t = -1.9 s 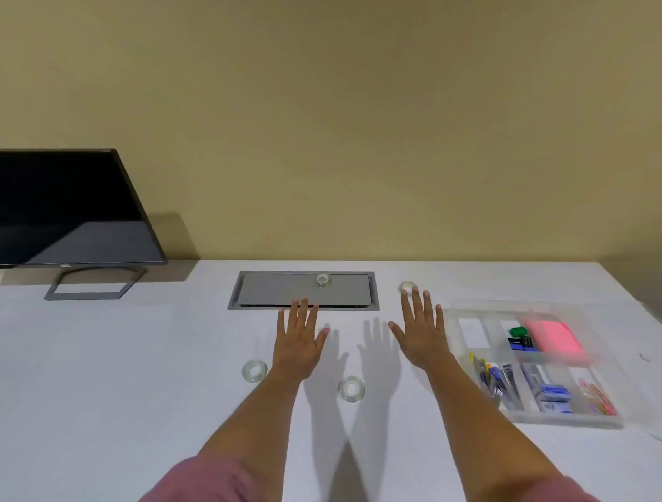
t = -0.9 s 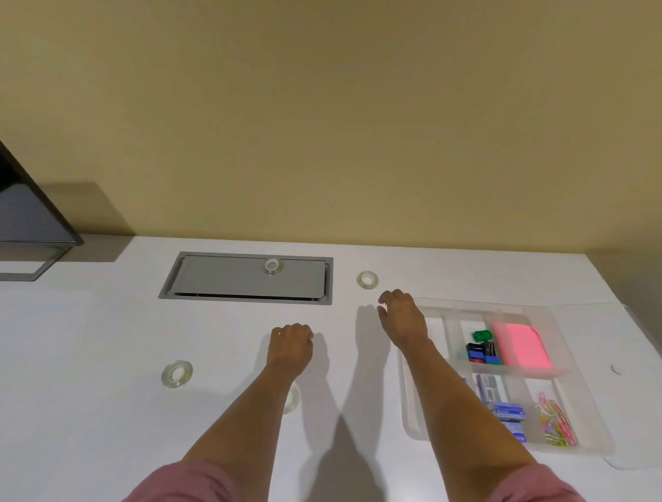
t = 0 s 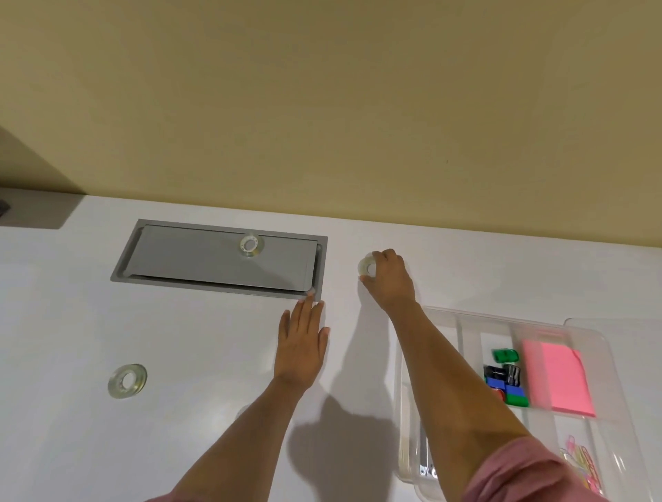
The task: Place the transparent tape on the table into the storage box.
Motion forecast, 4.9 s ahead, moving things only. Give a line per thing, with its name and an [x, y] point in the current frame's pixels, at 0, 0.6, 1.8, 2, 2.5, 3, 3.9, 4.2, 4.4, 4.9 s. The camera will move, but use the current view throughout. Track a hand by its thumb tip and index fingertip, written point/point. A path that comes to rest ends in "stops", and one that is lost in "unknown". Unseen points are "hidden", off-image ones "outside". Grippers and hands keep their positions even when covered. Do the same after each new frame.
transparent tape roll: [368, 267] [416, 292] [439, 346] [438, 343] stops
transparent tape roll: [250, 424] [250, 424] [250, 424] [250, 424] [250, 424] [250, 424] [243, 422] [253, 416] [299, 386] [448, 354]
left hand: [324, 331]/[318, 303] [326, 354]/[321, 322] [331, 369]/[322, 334] [330, 370]/[321, 335] [305, 365]/[302, 335] [245, 404]/[247, 370] [182, 456]/[187, 414] [192, 452]/[194, 409] [219, 441]/[219, 399] [291, 409]/[287, 369]
right hand: [366, 273]/[376, 256] [413, 305]/[421, 273] [457, 351]/[441, 325] [457, 353]/[439, 327] [452, 350]/[440, 325] [359, 385]/[358, 362] [234, 444]/[242, 402] [252, 425]/[256, 393] [299, 396]/[303, 365] [450, 372]/[456, 342]

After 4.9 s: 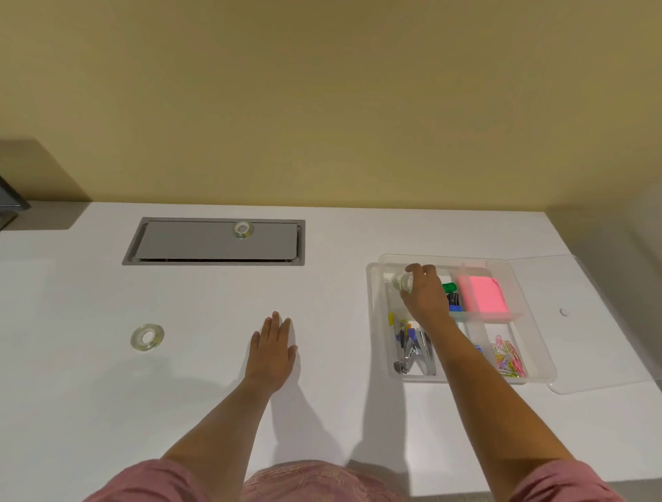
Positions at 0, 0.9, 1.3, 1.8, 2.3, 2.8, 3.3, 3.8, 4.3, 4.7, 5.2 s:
transparent tape roll: [243, 229] [243, 229] [243, 229] [243, 229] [243, 229] [243, 228] [250, 226] [298, 236] [397, 274] [404, 278] [389, 277]
left hand: [293, 341]/[286, 313] [308, 327]/[298, 304] [294, 328]/[287, 303] [255, 310]/[253, 286] [236, 281]/[230, 260] [235, 266]/[227, 246] [234, 268]/[224, 245] [249, 304]/[240, 279] [316, 326]/[304, 304] unknown
right hand: [408, 291]/[410, 270] [408, 288]/[407, 271] [406, 277]/[403, 264] [330, 260]/[329, 249] [277, 243]/[277, 232] [234, 232]/[247, 211] [244, 228]/[248, 214] [294, 243]/[295, 225] [395, 282]/[398, 261] [403, 288]/[404, 266] [388, 284]/[388, 265]

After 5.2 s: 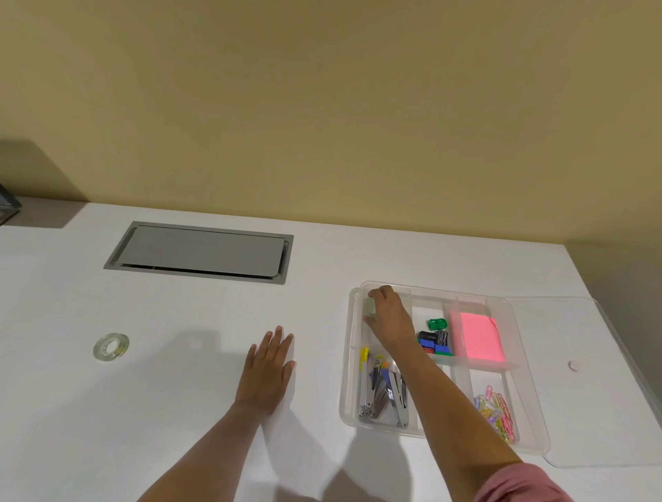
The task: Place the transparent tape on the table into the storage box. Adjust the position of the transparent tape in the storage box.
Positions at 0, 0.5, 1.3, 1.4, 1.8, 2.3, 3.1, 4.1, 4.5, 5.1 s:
transparent tape roll: [111, 347] [111, 347] [111, 347] [111, 347] [110, 347] [136, 326] [368, 313] [391, 327] [390, 332] hidden
left hand: [290, 357]/[286, 329] [286, 356]/[282, 329] [135, 358]/[136, 329] [103, 360]/[113, 330] [79, 364]/[81, 335] [93, 358]/[96, 330] [231, 362]/[229, 333] [296, 346]/[297, 326] [342, 318]/[351, 306] [404, 331]/[390, 313]
right hand: [367, 314]/[371, 293] [375, 315]/[373, 294] [219, 331]/[224, 310] [183, 338]/[193, 314] [98, 365]/[112, 321] [127, 333]/[136, 305] [362, 326]/[373, 302] [402, 323]/[400, 307] [410, 321]/[409, 310] [430, 312]/[424, 301]

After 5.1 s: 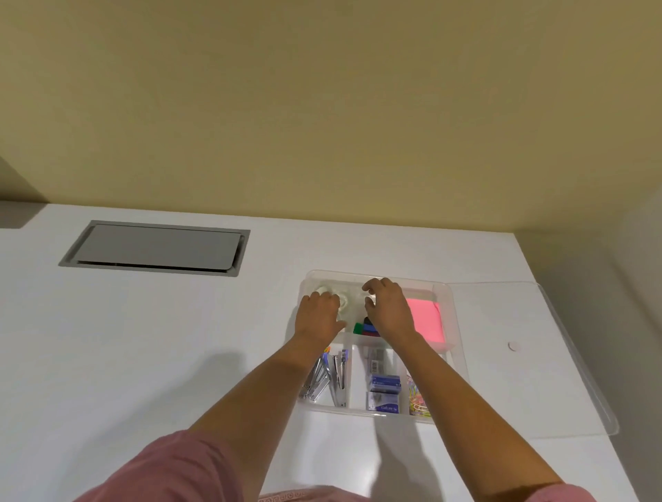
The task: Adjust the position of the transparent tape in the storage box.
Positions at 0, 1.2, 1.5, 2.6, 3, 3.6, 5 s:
left hand: [346, 317]/[336, 300] [322, 311]/[319, 306] [313, 304]/[317, 306] [319, 300]/[322, 289] [318, 296]/[321, 292] [328, 308]/[325, 283] [320, 303]/[315, 297]
right hand: [371, 297]/[367, 287] [338, 311]/[341, 291] [343, 310]/[339, 293] [335, 294]/[342, 295] [339, 298]/[344, 296] [337, 300]/[343, 292] [331, 321]/[328, 309]

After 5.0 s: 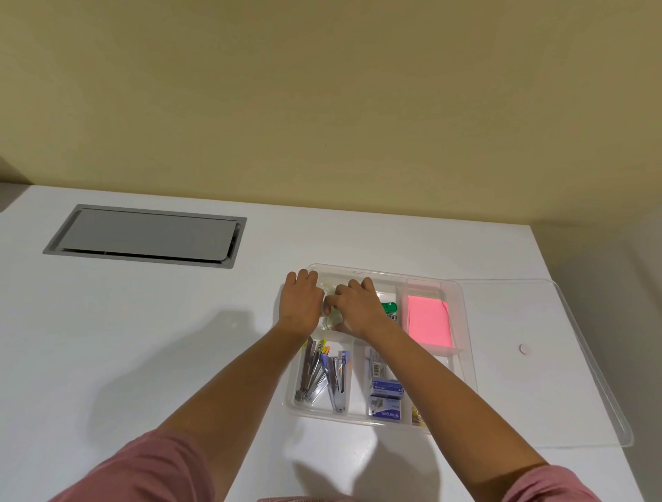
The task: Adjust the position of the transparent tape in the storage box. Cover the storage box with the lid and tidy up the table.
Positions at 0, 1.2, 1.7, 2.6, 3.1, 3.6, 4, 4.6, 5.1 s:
left hand: [320, 299]/[315, 293] [328, 292]/[324, 282] [325, 292]/[322, 283] [316, 298]/[314, 295] [317, 298]/[313, 294] [316, 295]/[317, 289] [305, 296]/[310, 295] [400, 311]/[395, 306] [519, 334]/[502, 312]
right hand: [331, 319]/[328, 306] [343, 295]/[345, 286] [345, 293]/[346, 280] [330, 323]/[331, 305] [330, 322]/[333, 301] [336, 311]/[334, 293] [367, 291]/[370, 282] [484, 329]/[486, 319] [574, 356]/[586, 338]

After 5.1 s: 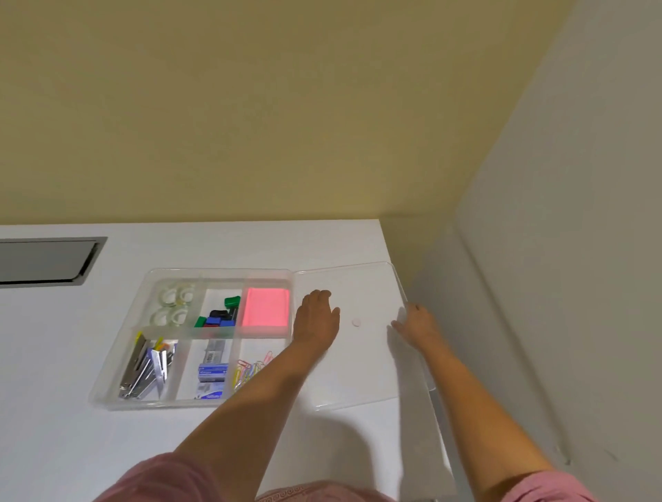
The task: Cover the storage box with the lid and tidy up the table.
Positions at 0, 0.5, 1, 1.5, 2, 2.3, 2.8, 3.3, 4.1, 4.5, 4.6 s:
clear plastic box lid: [356, 327] [359, 323] [398, 236] [339, 199] [198, 183] [158, 174] [177, 231] [203, 289] [208, 333] stops
left hand: [334, 305]/[326, 289] [339, 297]/[307, 298] [332, 244]/[329, 252] [223, 221]/[225, 212] [159, 203]/[169, 229] [116, 228]/[145, 242] [90, 241]/[106, 256] [106, 266]/[131, 301] [113, 318]/[126, 327] [122, 303]/[133, 325] [124, 296]/[131, 320]
right hand: [394, 321]/[409, 305] [412, 299]/[410, 310] [466, 204]/[459, 190] [387, 249]/[377, 224] [207, 266]/[194, 254] [169, 270]/[155, 252] [291, 240]/[272, 239] [276, 268]/[290, 260] [297, 324]/[302, 310] [298, 309]/[298, 312] [301, 307]/[298, 314]

